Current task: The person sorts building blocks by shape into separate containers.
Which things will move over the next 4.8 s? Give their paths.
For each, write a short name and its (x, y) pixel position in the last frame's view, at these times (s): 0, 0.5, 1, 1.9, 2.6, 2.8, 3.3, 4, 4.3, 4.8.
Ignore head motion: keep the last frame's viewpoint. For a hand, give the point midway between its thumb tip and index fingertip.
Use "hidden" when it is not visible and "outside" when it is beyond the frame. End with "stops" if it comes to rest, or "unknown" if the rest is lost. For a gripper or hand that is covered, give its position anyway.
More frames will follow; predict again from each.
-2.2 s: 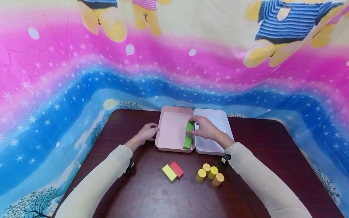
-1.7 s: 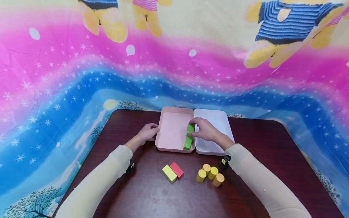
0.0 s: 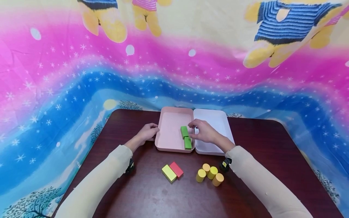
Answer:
right hand: (190, 131) (188, 136) (184, 141) (179, 151) (177, 159) (176, 159) (176, 161) (175, 163) (175, 164) (175, 166)

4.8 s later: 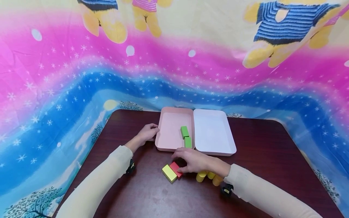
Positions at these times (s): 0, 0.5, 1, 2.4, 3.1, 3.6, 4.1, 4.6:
red rectangular block: (176, 170) (176, 170) (176, 170) (177, 170) (177, 169) (178, 166) (178, 161) (178, 157)
right hand: (175, 166) (176, 168) (176, 170) (177, 173) (177, 171) (177, 168) (178, 163) (178, 159)

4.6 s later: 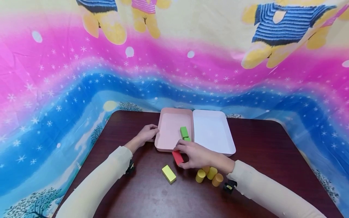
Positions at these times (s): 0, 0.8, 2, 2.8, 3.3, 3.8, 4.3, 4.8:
red rectangular block: (178, 157) (179, 152) (180, 148) (180, 144) (179, 141) stops
right hand: (178, 160) (179, 155) (181, 150) (181, 146) (181, 142) stops

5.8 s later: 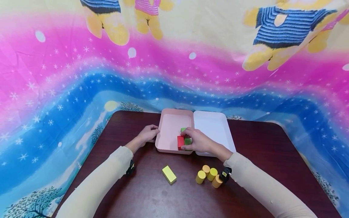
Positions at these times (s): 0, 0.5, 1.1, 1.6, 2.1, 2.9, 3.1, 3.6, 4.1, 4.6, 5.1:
right hand: (182, 143) (183, 143) (182, 143) (179, 148) (175, 156) (172, 162) (171, 163) (170, 166) (169, 168) (169, 170) (169, 171)

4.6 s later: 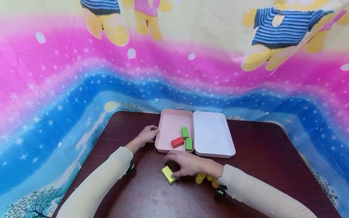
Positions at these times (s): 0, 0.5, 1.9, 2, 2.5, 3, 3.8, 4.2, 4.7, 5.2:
yellow rectangular block: (168, 175) (168, 175) (168, 175) (168, 175) (168, 175) (168, 175) (168, 172) (168, 165) (169, 157) (169, 151)
right hand: (169, 169) (169, 171) (170, 175) (170, 175) (170, 175) (170, 175) (169, 173) (169, 166) (169, 158) (170, 152)

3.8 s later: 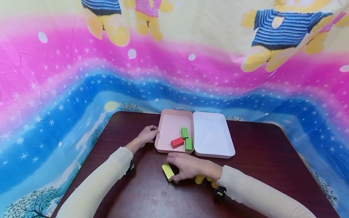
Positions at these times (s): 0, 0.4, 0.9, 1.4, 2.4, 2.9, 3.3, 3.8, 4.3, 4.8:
yellow rectangular block: (168, 172) (168, 165) (168, 157) (169, 152) (169, 144) (169, 142) (168, 142) (162, 139) stops
right hand: (169, 172) (169, 166) (169, 158) (170, 153) (170, 145) (170, 142) (170, 142) (172, 140) (175, 142) (183, 141)

